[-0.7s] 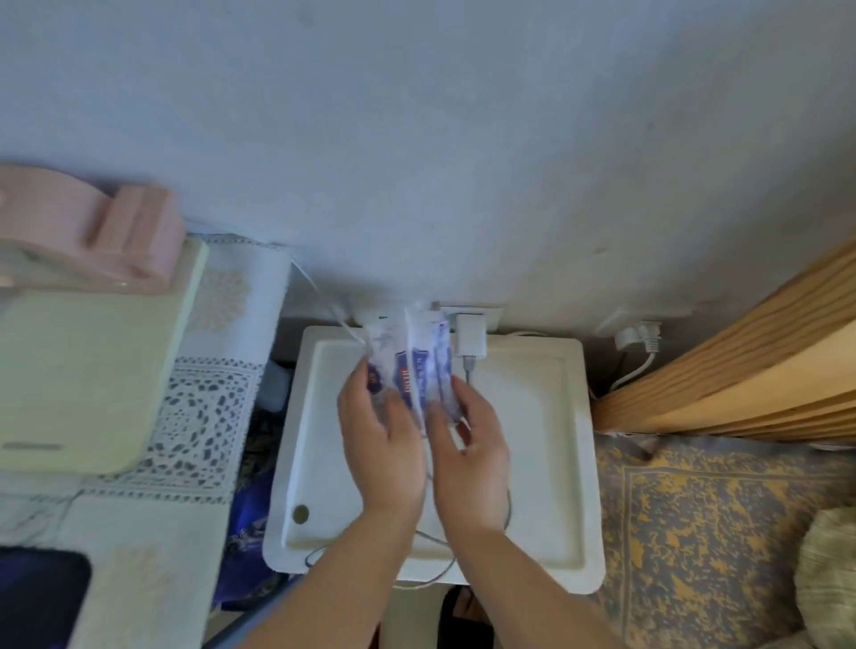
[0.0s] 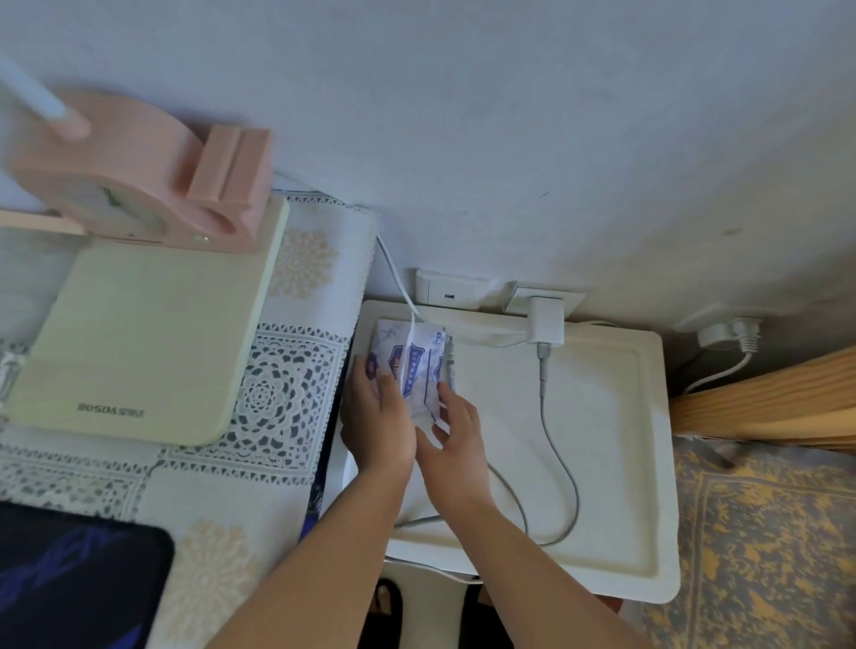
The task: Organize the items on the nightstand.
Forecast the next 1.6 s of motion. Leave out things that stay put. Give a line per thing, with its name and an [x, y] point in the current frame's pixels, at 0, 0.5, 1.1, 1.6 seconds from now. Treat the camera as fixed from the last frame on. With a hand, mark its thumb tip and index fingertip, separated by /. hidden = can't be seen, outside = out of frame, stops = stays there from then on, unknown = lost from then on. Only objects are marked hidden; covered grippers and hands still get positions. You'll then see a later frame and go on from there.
left hand: [381, 369]/[381, 359] [426, 384]/[412, 345] [425, 384]/[411, 347] [434, 384]/[414, 343]
right hand: [411, 427]/[436, 379] [551, 449]/[559, 401] [604, 488]/[618, 441] [609, 485]/[611, 442]

